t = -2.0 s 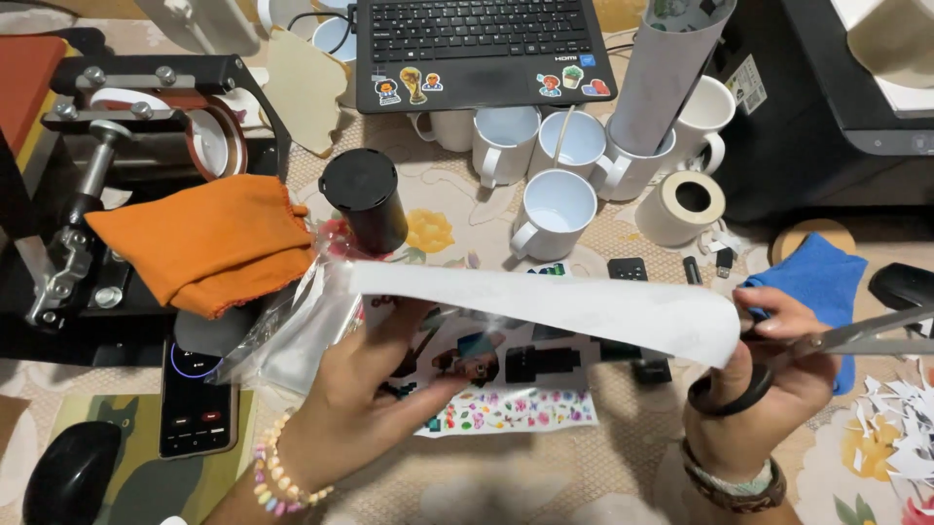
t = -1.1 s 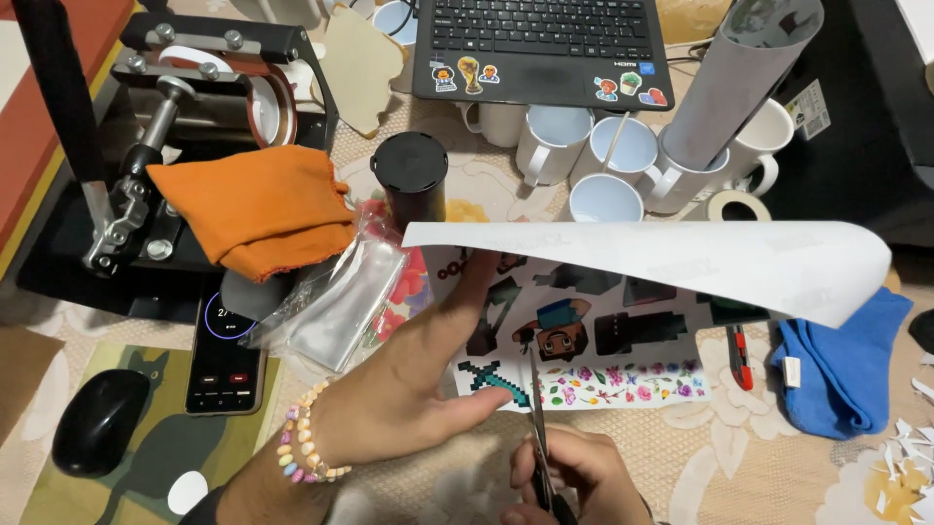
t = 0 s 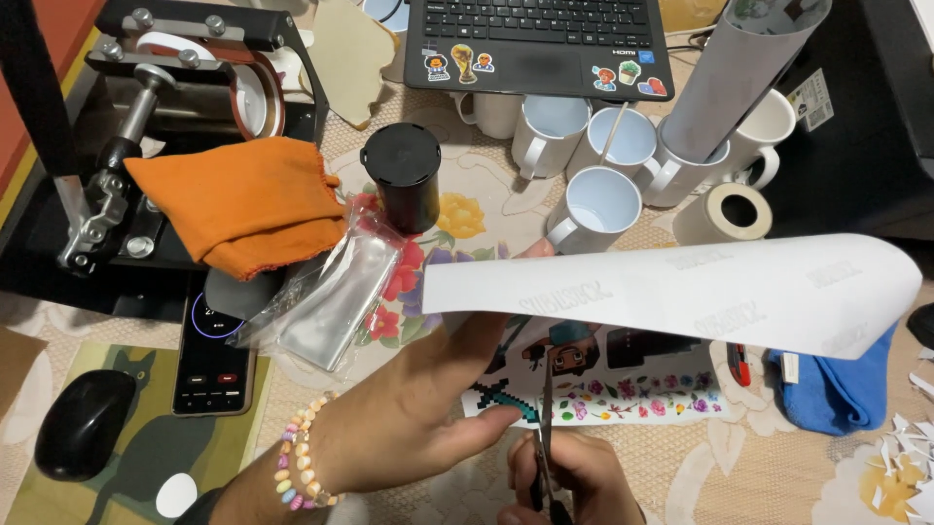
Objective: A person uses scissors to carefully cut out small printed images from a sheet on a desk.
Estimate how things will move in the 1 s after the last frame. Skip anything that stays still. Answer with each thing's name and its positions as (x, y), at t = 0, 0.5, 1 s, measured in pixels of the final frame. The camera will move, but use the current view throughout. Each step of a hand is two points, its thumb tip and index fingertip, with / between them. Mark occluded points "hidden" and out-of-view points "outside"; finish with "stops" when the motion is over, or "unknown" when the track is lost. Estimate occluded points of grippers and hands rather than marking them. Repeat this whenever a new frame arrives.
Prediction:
left hand: (521, 418)/(520, 282) (519, 421)/(521, 313) (515, 421)/(519, 312)

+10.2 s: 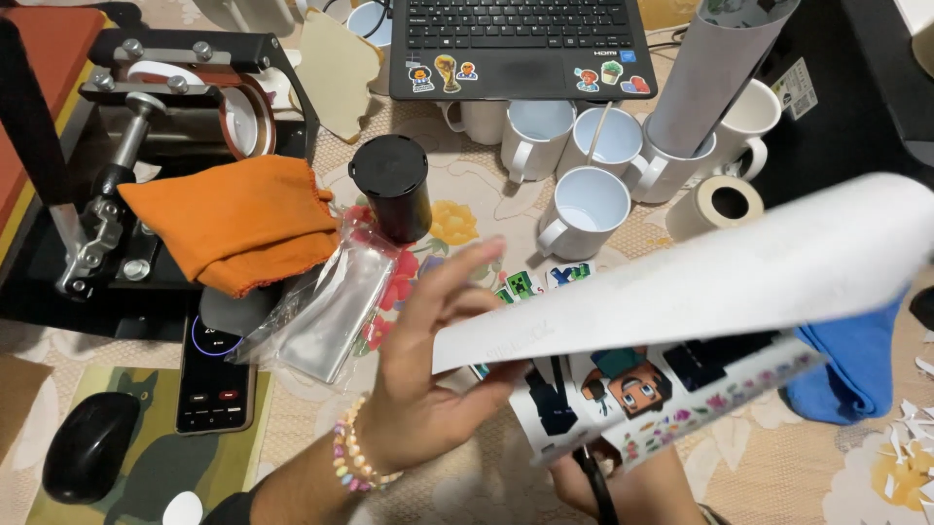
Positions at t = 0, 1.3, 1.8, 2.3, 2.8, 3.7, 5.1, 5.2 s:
black-handled scissors: hidden (642, 457) (679, 494) (688, 501) (683, 504) (677, 502) (667, 511) (665, 509)
printed sheet of Minecraft images: (649, 335) (506, 445) (513, 460) (493, 470) (484, 474) (483, 469) stops
floral print paper strip: hidden hidden (622, 422) (632, 437) (621, 437) (609, 427) (613, 444) (609, 439)
left hand: (518, 361)/(517, 314) (488, 343)/(565, 369) (451, 380)/(594, 387) (454, 424)/(601, 397) (445, 426)/(587, 402) (437, 425)/(582, 402) (451, 433)/(591, 414) (446, 434)/(588, 411)

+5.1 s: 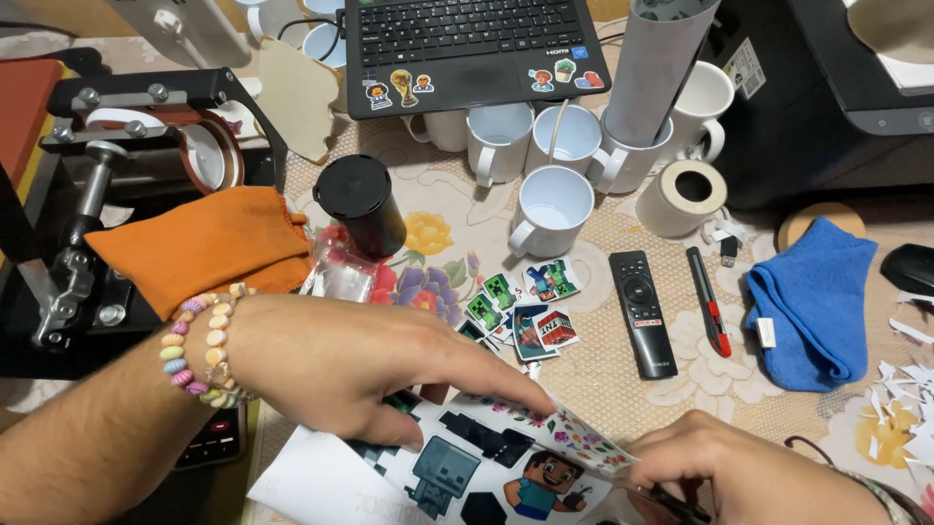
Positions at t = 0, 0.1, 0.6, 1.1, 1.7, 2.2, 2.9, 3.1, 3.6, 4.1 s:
black-handled scissors: (642, 490) (642, 488) (626, 489) (624, 492) (613, 490) (622, 488) (631, 500) stops
printed sheet of Minecraft images: (445, 467) (445, 468) (434, 473) (436, 473) (437, 477) (442, 473) (444, 484) (442, 487) (443, 491) (443, 500)
floral print paper strip: (569, 433) (566, 429) (552, 432) (554, 435) (559, 439) (572, 437) (578, 446) (577, 447) (575, 451) (577, 462)
left hand: (418, 438)/(546, 406) (412, 439)/(543, 404) (405, 446)/(535, 411) (408, 447)/(540, 414) (413, 454)/(544, 418) (428, 452)/(546, 420) (435, 472)/(550, 432) (430, 482)/(549, 437) (427, 487)/(550, 446) (427, 518)/(556, 455)
right hand: outside outside/(649, 523) outside outside outside outside/(644, 524) outside outside outside outside

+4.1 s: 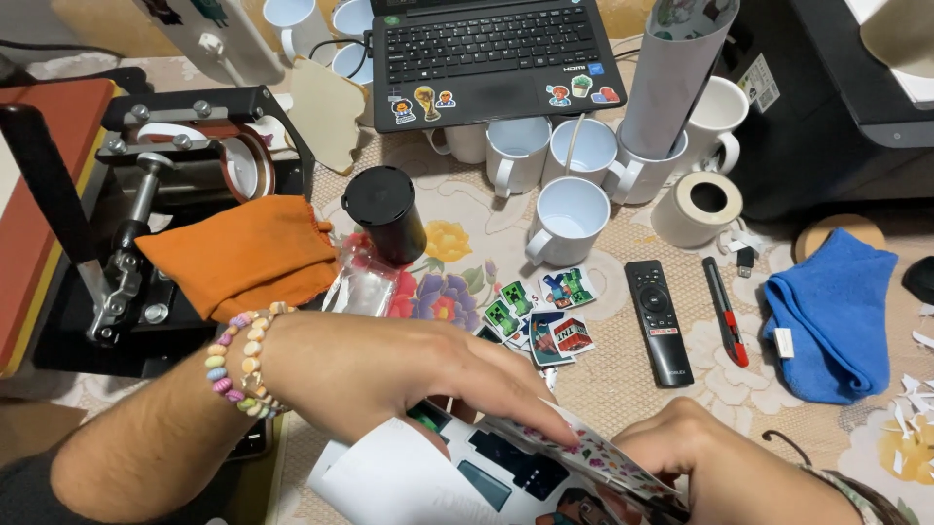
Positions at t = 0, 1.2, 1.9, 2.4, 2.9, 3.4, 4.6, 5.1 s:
black-handled scissors: (642, 499) (639, 402) (631, 360) (597, 344) (623, 341) (649, 460) (616, 482) (612, 481)
printed sheet of Minecraft images: (467, 478) (456, 389) (461, 394) (503, 392) (513, 395) (508, 416) (496, 442) (495, 444)
floral print paper strip: (591, 455) (461, 327) (440, 316) stops
left hand: (455, 491)/(572, 442) (437, 361)/(489, 318) (361, 309)/(344, 273) (507, 343)/(511, 333) (540, 382)/(563, 366) (523, 379)/(576, 372) (505, 398)/(575, 401) (505, 404)/(573, 400)
right hand: outside (630, 432)/(637, 429) (577, 373)/(601, 371) (556, 363)/(569, 353) (582, 355)/(597, 348) (633, 508)/(652, 509) outside outside/(669, 524)

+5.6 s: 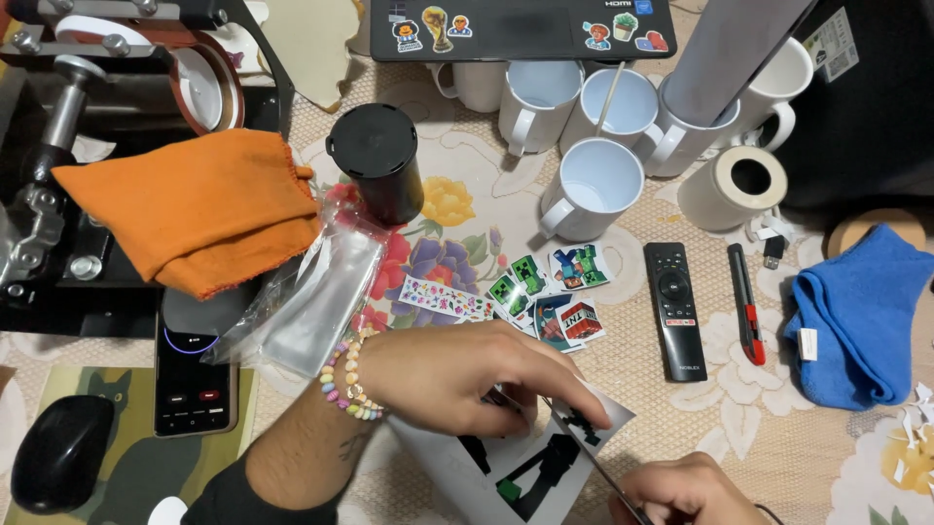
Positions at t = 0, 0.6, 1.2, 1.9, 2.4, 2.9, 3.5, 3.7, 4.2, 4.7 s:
black-handled scissors: (606, 478) (603, 476) hidden hidden (621, 467) (614, 379) (668, 338) (666, 334) (673, 339) (652, 341)
printed sheet of Minecraft images: (499, 459) (499, 462) (504, 464) (496, 464) (489, 412) (508, 403) (475, 313) (469, 286) (513, 220) (566, 259)
pixel sword paper cutout: (591, 420) (591, 423) (604, 428) (602, 436) (569, 364) hidden hidden hidden (532, 359) hidden
left hand: (512, 415)/(605, 425) (519, 419)/(607, 427) (532, 431)/(592, 417) (530, 434)/(591, 427) (511, 368)/(577, 363) (493, 357)/(525, 356) (477, 351)/(459, 332) (462, 335)/(447, 319) (471, 316)/(490, 247) (516, 325)/(508, 325)

